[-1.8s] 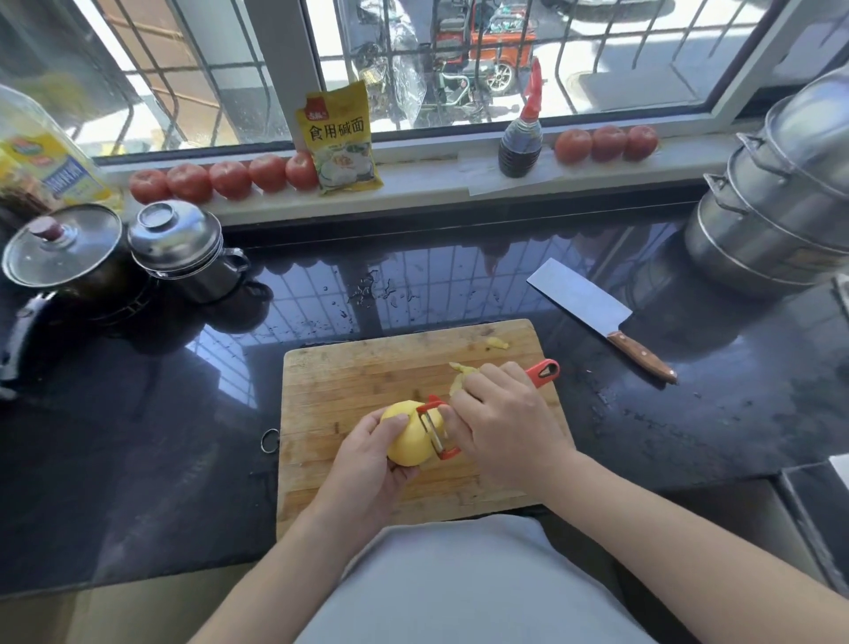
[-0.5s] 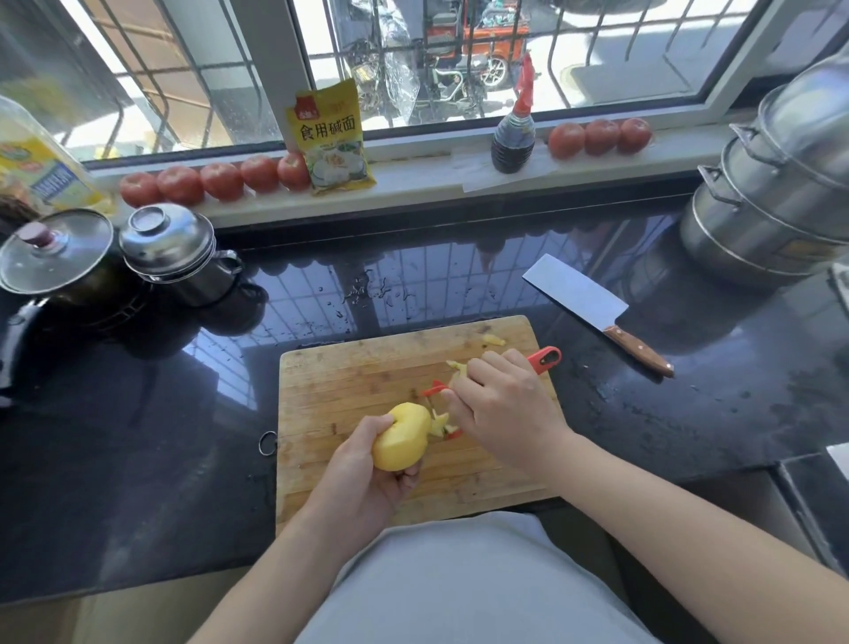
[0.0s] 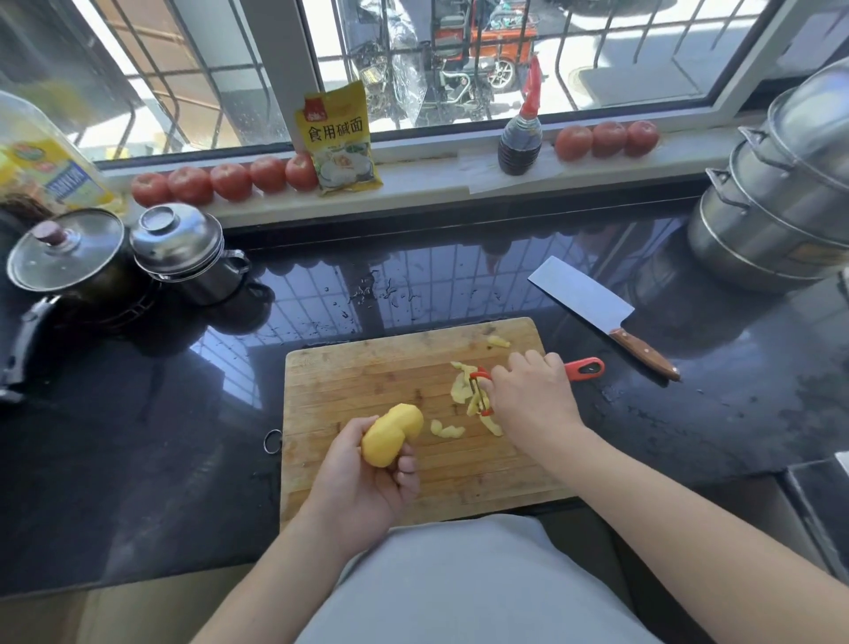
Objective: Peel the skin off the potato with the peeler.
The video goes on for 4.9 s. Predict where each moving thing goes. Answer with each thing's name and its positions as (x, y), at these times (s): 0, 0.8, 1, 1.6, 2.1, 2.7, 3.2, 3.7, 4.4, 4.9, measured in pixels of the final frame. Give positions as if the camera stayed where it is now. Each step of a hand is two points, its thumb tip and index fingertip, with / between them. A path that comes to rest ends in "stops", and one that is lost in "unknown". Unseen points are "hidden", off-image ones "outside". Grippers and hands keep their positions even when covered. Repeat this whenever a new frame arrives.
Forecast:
red vegetable peeler: (490, 388) (419, 424) (418, 424) (490, 390) (447, 417) (490, 385) (499, 418) (471, 419) (476, 398) (463, 401)
left hand: (391, 419)/(414, 433) (387, 411)/(407, 434) (387, 416)/(404, 436) (389, 415)/(410, 431) (410, 412)/(424, 420) (408, 414)/(423, 424) (389, 409)/(398, 414) (383, 413)/(400, 423) (386, 411)/(398, 419) (390, 413)/(407, 422)
right hand: (488, 375)/(508, 391) (418, 394)/(445, 411) (418, 389)/(447, 406) (489, 372)/(505, 387) (449, 386)/(472, 405) (491, 373)/(508, 390) (506, 402)/(510, 410) (478, 395)/(493, 422) (476, 378)/(492, 395) (469, 372)/(486, 400)

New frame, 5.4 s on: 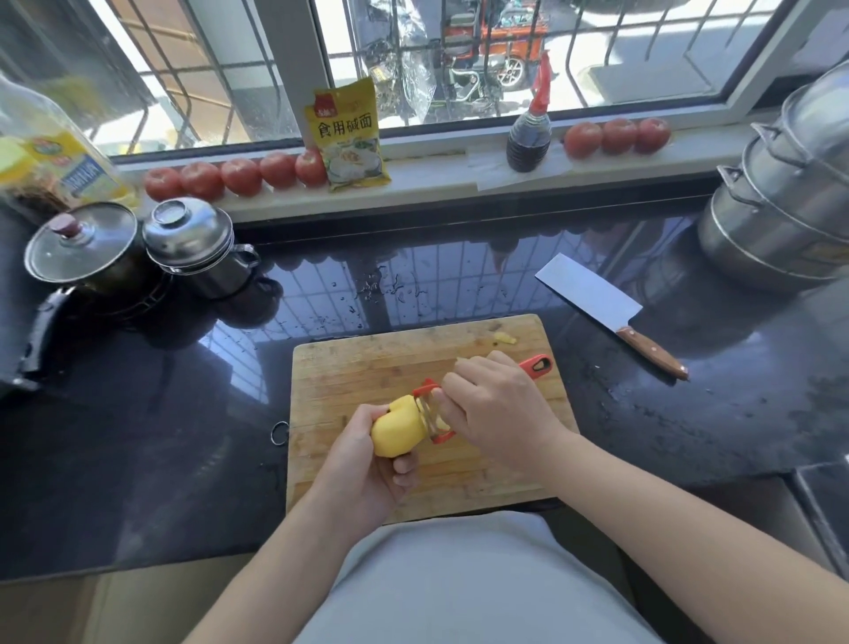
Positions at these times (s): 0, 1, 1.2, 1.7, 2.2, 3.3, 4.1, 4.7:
yellow potato: (399, 426) (396, 429) (400, 429) (403, 437) (354, 432) (404, 413) (405, 388) (400, 367)
red vegetable peeler: (440, 408) (481, 406) (442, 413) (449, 402) (444, 383) (489, 377) (432, 380) (448, 349)
left hand: (397, 412)/(414, 422) (389, 399)/(416, 429) (396, 401)/(417, 428) (398, 408)/(410, 423) (350, 416)/(369, 431) (397, 400)/(409, 402) (397, 372)/(409, 377) (399, 354)/(414, 351)
right hand: (439, 379)/(464, 399) (486, 382)/(501, 407) (444, 381)/(468, 404) (445, 379)/(470, 396) (446, 358)/(466, 385) (483, 352)/(494, 363) (431, 356)/(451, 370) (448, 326)/(467, 346)

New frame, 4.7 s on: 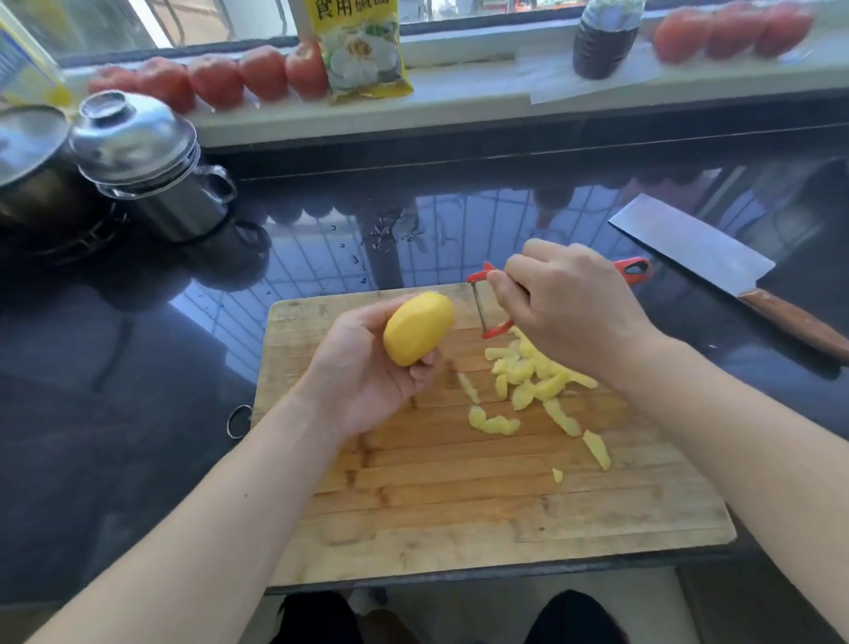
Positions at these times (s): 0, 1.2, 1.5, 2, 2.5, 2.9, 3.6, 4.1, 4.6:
yellow potato: (418, 328) (416, 367) (422, 358) (421, 362) (430, 352) (430, 352) (426, 336) (424, 338) (433, 337)
red vegetable peeler: (496, 300) (523, 342) (511, 330) (474, 316) (511, 327) (462, 354) (497, 345) (485, 347) (462, 348)
left hand: (417, 306)/(441, 305) (424, 340)/(437, 343) (420, 365)/(456, 329) (421, 374)/(457, 336) (452, 379)/(446, 349) (453, 372)/(450, 352) (459, 366)/(449, 326) (449, 359)/(434, 323) (451, 354)/(448, 328)
right hand: (498, 262)/(527, 295) (524, 314)/(548, 341) (518, 294)/(552, 343) (482, 284)/(519, 333) (523, 295)/(544, 351) (472, 322)/(502, 361) (504, 310)/(531, 364) (495, 311)/(523, 361) (477, 314)/(502, 357)

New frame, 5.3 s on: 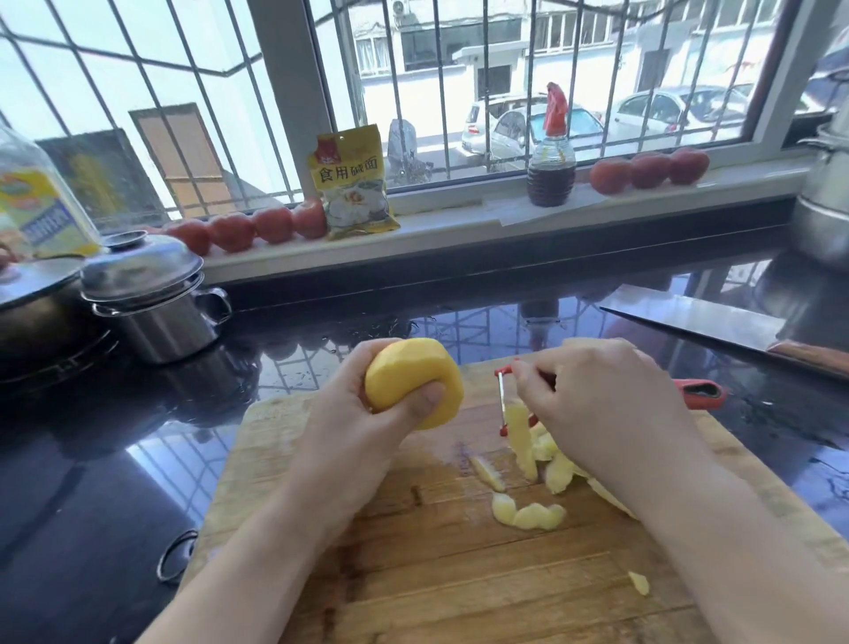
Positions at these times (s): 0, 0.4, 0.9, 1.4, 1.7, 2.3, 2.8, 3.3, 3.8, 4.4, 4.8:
yellow potato: (414, 380) (428, 400) (434, 406) (437, 390) (424, 384) (425, 397) (430, 389) (420, 370) (430, 387) (434, 382) (422, 378)
red vegetable peeler: (519, 398) (504, 379) (467, 395) (496, 378) (519, 392) (468, 391) (474, 378) (497, 379) (475, 384) (494, 379) (510, 405)
left hand: (446, 389)/(425, 350) (436, 420)/(438, 377) (459, 430)/(457, 381) (455, 411)/(444, 369) (437, 392)/(425, 368) (431, 395)/(436, 369) (440, 390)/(446, 368) (420, 381)/(421, 343) (446, 402)/(434, 352) (451, 405)/(438, 351) (424, 392)/(416, 351)
right hand: (521, 354)/(555, 410) (510, 336)/(554, 396) (477, 353)/(513, 395) (507, 344)/(535, 391) (523, 355)/(539, 393) (478, 352)/(510, 397) (487, 344)/(519, 394) (504, 346)/(529, 400) (483, 344)/(519, 393) (501, 347)/(529, 396) (501, 362)/(529, 405)

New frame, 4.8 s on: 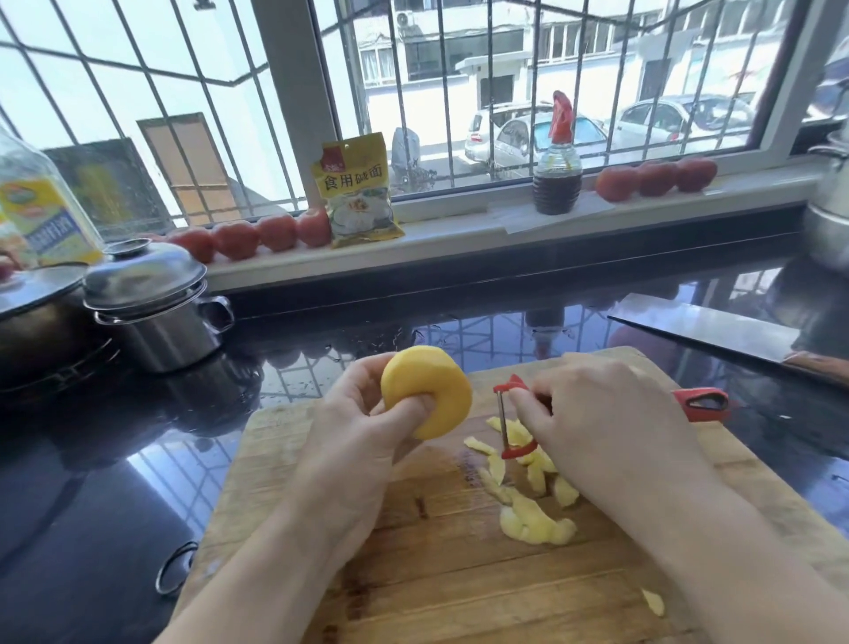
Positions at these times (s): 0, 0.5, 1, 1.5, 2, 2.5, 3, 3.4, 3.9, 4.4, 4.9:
yellow potato: (427, 390) (431, 414) (433, 409) (438, 400) (427, 401) (436, 406) (423, 380) (427, 397) (432, 402) (439, 395) (416, 372)
red vegetable peeler: (519, 418) (476, 415) (473, 404) (510, 395) (507, 381) (477, 395) (520, 405) (511, 392) (477, 398) (488, 383) (519, 392)
left hand: (430, 405)/(422, 362) (474, 422)/(453, 367) (466, 423)/(455, 370) (453, 411)/(442, 362) (435, 415)/(423, 365) (464, 421)/(440, 381) (439, 395)/(397, 359) (434, 408)/(415, 366) (456, 423)/(447, 358) (461, 412)/(449, 353) (427, 388)/(419, 345)
right hand: (509, 374)/(538, 419) (475, 374)/(500, 404) (480, 357)/(503, 397) (510, 347)/(530, 399) (519, 337)/(541, 396) (491, 352)/(514, 398) (522, 362)/(536, 405) (519, 346)/(538, 398) (484, 352)/(510, 392) (499, 341)/(521, 390) (524, 354)/(536, 404)

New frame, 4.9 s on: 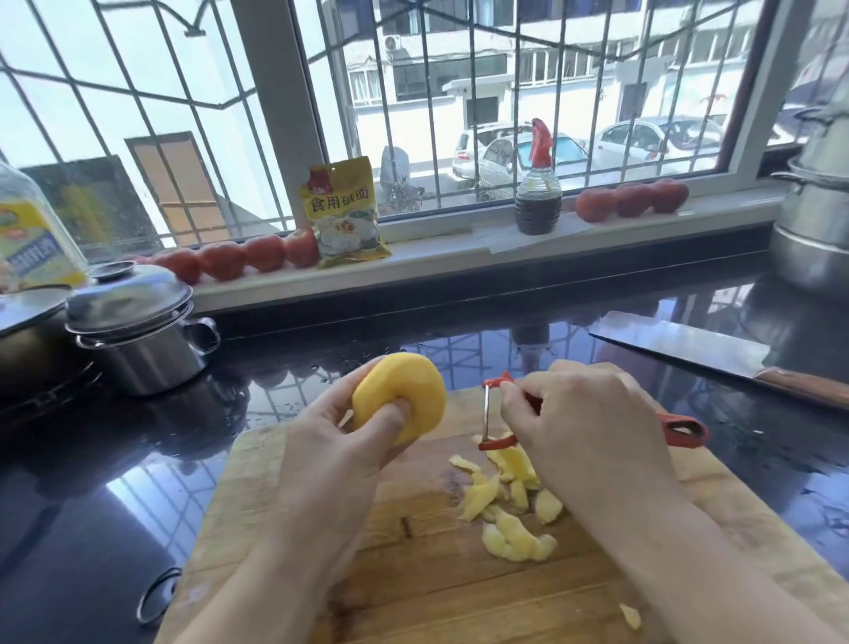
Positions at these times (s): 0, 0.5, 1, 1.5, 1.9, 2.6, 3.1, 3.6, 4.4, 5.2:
yellow potato: (401, 394) (416, 416) (422, 416) (397, 401) (422, 425) (420, 419) (408, 400) (402, 432) (405, 455) (414, 446)
red vegetable peeler: (501, 413) (471, 413) (475, 410) (489, 436) (480, 408) (461, 412) (481, 413) (516, 442) (439, 444) (518, 441)
left hand: (411, 410)/(404, 368) (422, 442)/(422, 384) (433, 443)/(439, 389) (414, 416)/(399, 377) (426, 451)/(431, 390) (432, 445)/(428, 393) (423, 414)/(397, 387) (417, 452)/(405, 403) (440, 466)/(426, 426) (431, 466)/(410, 413)
right hand: (506, 376)/(518, 424) (481, 369)/(510, 423) (486, 364)/(517, 422) (485, 391)/(516, 446) (490, 363)/(514, 421) (473, 368)/(506, 420) (485, 373)/(512, 422) (521, 399)/(553, 451) (437, 395)/(486, 429) (536, 392)/(574, 446)

